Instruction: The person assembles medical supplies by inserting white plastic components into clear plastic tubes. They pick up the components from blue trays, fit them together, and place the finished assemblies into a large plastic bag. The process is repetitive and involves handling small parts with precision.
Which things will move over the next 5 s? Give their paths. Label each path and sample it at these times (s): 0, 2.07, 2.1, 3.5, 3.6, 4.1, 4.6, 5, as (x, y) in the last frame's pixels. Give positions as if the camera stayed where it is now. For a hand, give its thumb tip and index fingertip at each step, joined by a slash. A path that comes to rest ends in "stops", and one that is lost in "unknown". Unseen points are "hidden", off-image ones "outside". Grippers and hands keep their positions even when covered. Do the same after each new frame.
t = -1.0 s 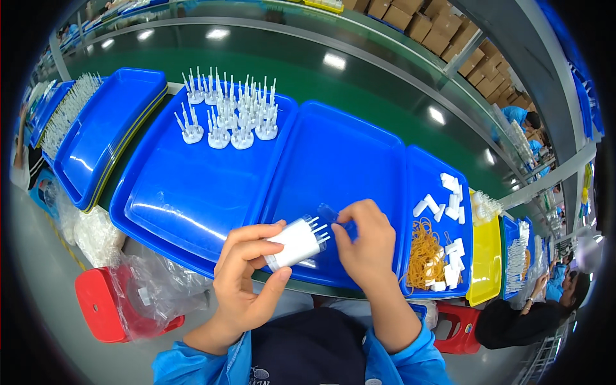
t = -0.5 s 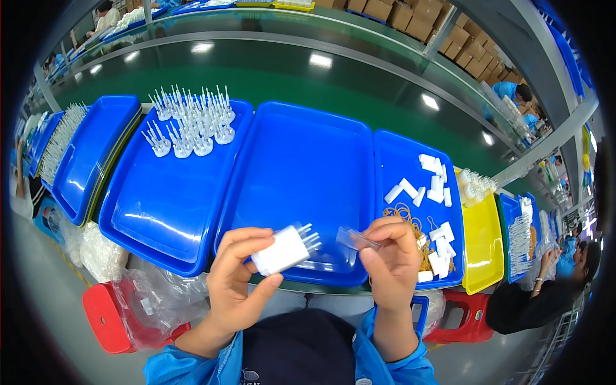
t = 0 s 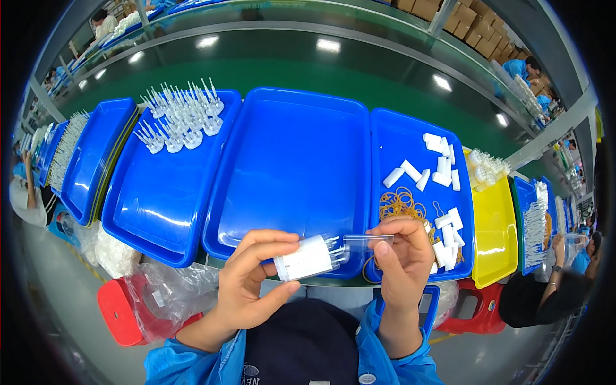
bundle of white plastic components: (306, 259) (312, 259) (313, 259) (323, 251) (326, 249) (317, 243) (305, 231) (299, 234)
clear plastic tube: (367, 242) (349, 256) (349, 257) (345, 240) (339, 245) hidden hidden hidden
left hand: (296, 283)/(297, 247) (305, 284)/(308, 252) (305, 284)/(309, 251) (319, 269)/(312, 237) (323, 269)/(310, 236) (319, 264)/(306, 232) (306, 254)/(289, 214) (298, 258)/(285, 217)
right hand: (377, 246)/(383, 230) (366, 255)/(369, 237) (366, 255)/(369, 238) (307, 264)/(360, 218) (306, 266)/(355, 225) (310, 268)/(341, 222) (400, 251)/(407, 241) (438, 231)/(441, 229)

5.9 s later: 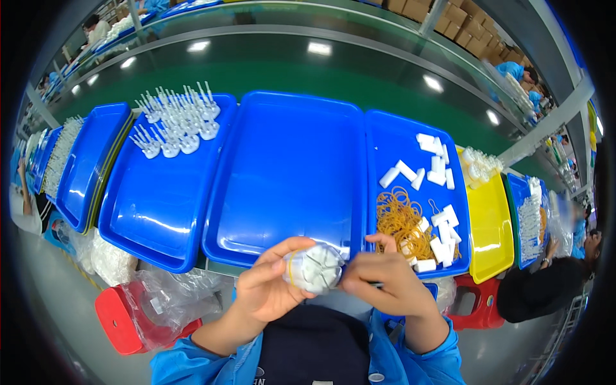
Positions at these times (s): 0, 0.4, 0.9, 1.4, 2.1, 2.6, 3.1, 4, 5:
bundle of white plastic components: (314, 269) (316, 279) (321, 261) (354, 282) (495, 204) (487, 187) hidden hidden hidden
yellow rubber band: (292, 269) (310, 276) (324, 261) (337, 275) hidden hidden hidden hidden hidden
large plastic bag of clear tubes: (193, 289) (193, 289) (193, 289) (193, 289) (193, 289) (193, 289) (193, 289) (193, 289) (163, 266)
left hand: (270, 262)/(307, 243) (293, 296)/(303, 258) (314, 281)/(310, 255) (319, 261)/(344, 241) (356, 278)/(365, 274) (351, 259)/(365, 230) (151, 204)/(142, 188) (169, 305)/(157, 308) (219, 296)/(217, 300)
right hand: (346, 294)/(347, 286) (376, 286)/(370, 250) (348, 286)/(393, 231) (319, 286)/(334, 258) (487, 199)/(499, 198) (494, 191)/(495, 184) (495, 186)/(496, 163) (278, 307)/(275, 303) (239, 295)/(237, 282)

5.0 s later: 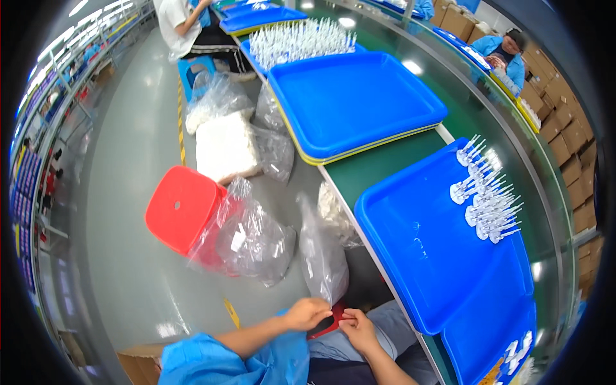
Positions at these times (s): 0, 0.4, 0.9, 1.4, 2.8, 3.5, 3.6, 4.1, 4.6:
large plastic bag of clear tubes: (322, 255) (303, 263) (316, 239) (313, 282) (318, 277) (318, 280) (316, 279) (315, 285) (318, 289)
left hand: (331, 314)/(323, 314) (299, 292)/(298, 287) (328, 278)/(324, 281) (310, 320)/(311, 324) (322, 299)/(318, 299) (316, 302)/(305, 291) (314, 304)/(306, 298) (291, 313)/(287, 299) (293, 332)/(295, 334)
right hand: (339, 324)/(345, 311) (319, 308)/(321, 304) (338, 292)/(330, 295) (324, 306)/(321, 307) (331, 300)/(327, 306) (333, 301)/(332, 311) (331, 305)/(331, 313) (340, 299)/(335, 306) (347, 286)/(357, 286)

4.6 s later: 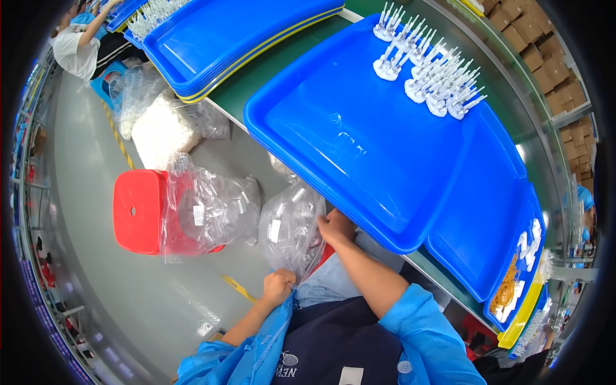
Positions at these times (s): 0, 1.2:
left hand: (287, 284)/(289, 284) (236, 270)/(238, 276)
right hand: (318, 216)/(329, 212) (263, 272)/(249, 264)

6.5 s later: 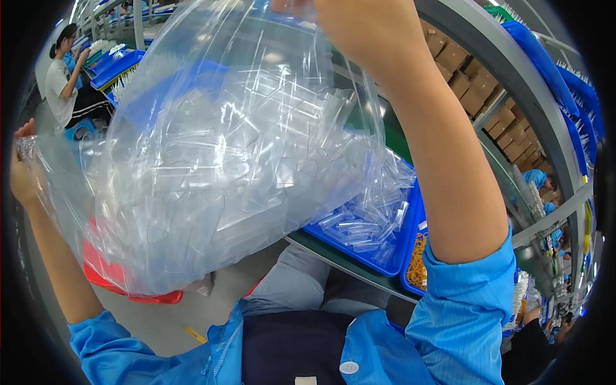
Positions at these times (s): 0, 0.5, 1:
large plastic bag of clear tubes: (231, 164) (225, 217) (202, 190)
right hand: outside/(293, 8) (161, 35)/(178, 42) (297, 162)/(329, 121)

